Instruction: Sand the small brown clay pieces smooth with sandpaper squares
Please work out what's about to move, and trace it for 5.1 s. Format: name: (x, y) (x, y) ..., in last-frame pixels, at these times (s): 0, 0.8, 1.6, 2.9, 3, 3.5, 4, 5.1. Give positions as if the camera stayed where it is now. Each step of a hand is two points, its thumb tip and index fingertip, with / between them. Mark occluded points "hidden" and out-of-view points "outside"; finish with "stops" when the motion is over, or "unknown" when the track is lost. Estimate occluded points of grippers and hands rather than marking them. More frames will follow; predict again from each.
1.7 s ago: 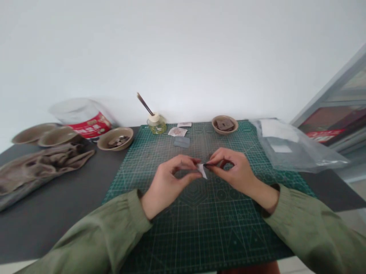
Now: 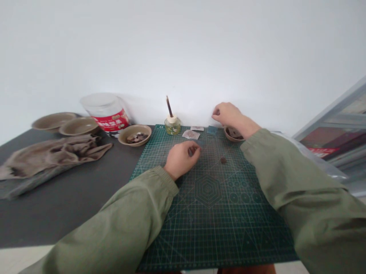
grey-backed sandpaper square: (212, 130) (209, 128) (198, 137) hidden hidden hidden (193, 139) (190, 128)
whitish sandpaper square: (191, 135) (191, 135) (191, 135) (191, 135) (190, 134) (191, 132) hidden (213, 132)
left hand: (201, 152)/(198, 148) (200, 148)/(199, 143) (195, 137)/(193, 134) (207, 163)/(206, 158) (207, 165)/(205, 160) (203, 154)/(200, 148) (197, 146)/(194, 137) (187, 133)/(185, 129)
right hand: (213, 118)/(214, 118) (209, 126)/(211, 124) (202, 132)/(202, 134) (196, 132)/(201, 132) (193, 135)/(199, 131) (193, 133)/(195, 128) unknown

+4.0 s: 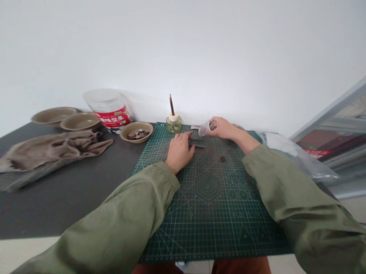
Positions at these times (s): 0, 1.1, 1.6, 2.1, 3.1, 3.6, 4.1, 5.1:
grey-backed sandpaper square: (194, 137) (191, 127) (186, 125) (193, 132) (199, 129) (195, 127) (193, 125) hidden
dark grey sandpaper square: (199, 145) (199, 145) (199, 145) (199, 145) (199, 145) (196, 146) (194, 134) hidden
brown-stained sandpaper square: (195, 127) hidden hidden (207, 122) (202, 130) (199, 133) (204, 139) (217, 152)
left hand: (197, 144)/(194, 136) (188, 131)/(186, 128) (184, 130)/(181, 127) (190, 134)/(188, 129) (191, 132)/(192, 129) unknown

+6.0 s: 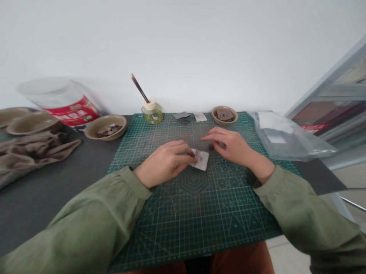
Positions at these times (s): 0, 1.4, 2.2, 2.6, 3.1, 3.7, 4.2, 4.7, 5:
left hand: (192, 164)/(201, 165) (199, 167)/(199, 158) (197, 167)/(198, 157) (198, 167)/(200, 157) (194, 168)/(198, 156) stops
right hand: (214, 143)/(202, 143) (201, 160)/(202, 155) (205, 160)/(201, 155) (202, 160)/(202, 155) (201, 160)/(201, 155) (201, 159)/(200, 155) (201, 160)/(200, 156) (201, 162)/(199, 158) (199, 160)/(198, 157)

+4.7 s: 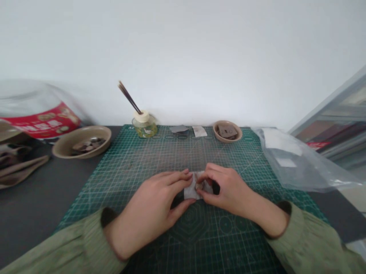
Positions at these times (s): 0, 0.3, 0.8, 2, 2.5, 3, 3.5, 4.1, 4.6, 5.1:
small brown clay disc: (199, 186) (196, 182) (201, 182) (199, 182) (198, 184) (196, 183) (197, 180) (199, 179) (202, 181) (201, 178)

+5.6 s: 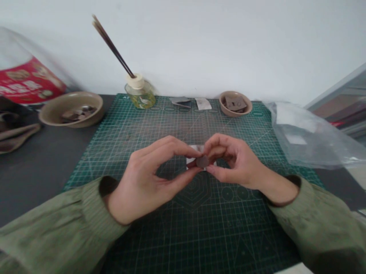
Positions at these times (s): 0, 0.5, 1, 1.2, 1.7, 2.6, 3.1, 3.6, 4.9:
small brown clay disc: (202, 161) (202, 161) (199, 156) (199, 158) (198, 160) (201, 162) (203, 166) (204, 168) (216, 133)
left hand: (196, 169)/(198, 159) (198, 166)/(201, 158) (194, 163)/(197, 155) (195, 165)/(201, 157) (194, 163)/(198, 155) (196, 165)/(199, 158) (198, 170)/(199, 163) (198, 171)/(201, 163) (197, 167)/(195, 144)
right hand: (204, 175)/(203, 157) (205, 175)/(206, 155) (201, 165)/(202, 153) (200, 171)/(195, 153) (202, 168)/(194, 153) (201, 172)/(190, 159) (209, 171)/(189, 165) (210, 174)/(191, 166) (217, 134)/(209, 139)

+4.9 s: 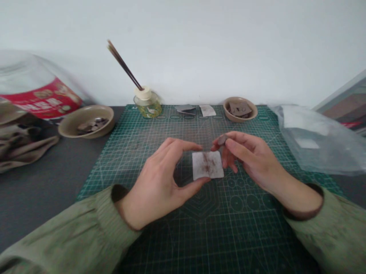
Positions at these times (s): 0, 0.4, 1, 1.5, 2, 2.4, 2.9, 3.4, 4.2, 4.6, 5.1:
brown-stained sandpaper square: (208, 165) (208, 165) (208, 165) (208, 165) (207, 165) (211, 158) (194, 106) (184, 106) (185, 103) (186, 101) (179, 120)
small brown clay disc: (222, 140) (211, 156) (206, 164) (199, 159) (182, 153) hidden hidden hidden hidden (189, 159) (189, 159)
left hand: (204, 175)/(202, 152) (204, 173)/(208, 151) (201, 170)/(207, 162) (198, 166)/(202, 158) (181, 156)/(188, 150) (183, 158)/(191, 150) (187, 161)/(196, 153) (189, 161)/(196, 153) (190, 161)/(197, 152) (183, 143)/(172, 117) (170, 126)/(171, 124)
right hand: (224, 142)/(215, 146) (213, 164)/(202, 155) (215, 157)/(207, 155) (214, 155)/(208, 151) (212, 176)/(205, 150) (218, 154)/(215, 134) (201, 100)/(202, 91) (192, 103)/(194, 99) (189, 103)/(189, 103) (195, 97)/(195, 94) (201, 108)/(202, 111)

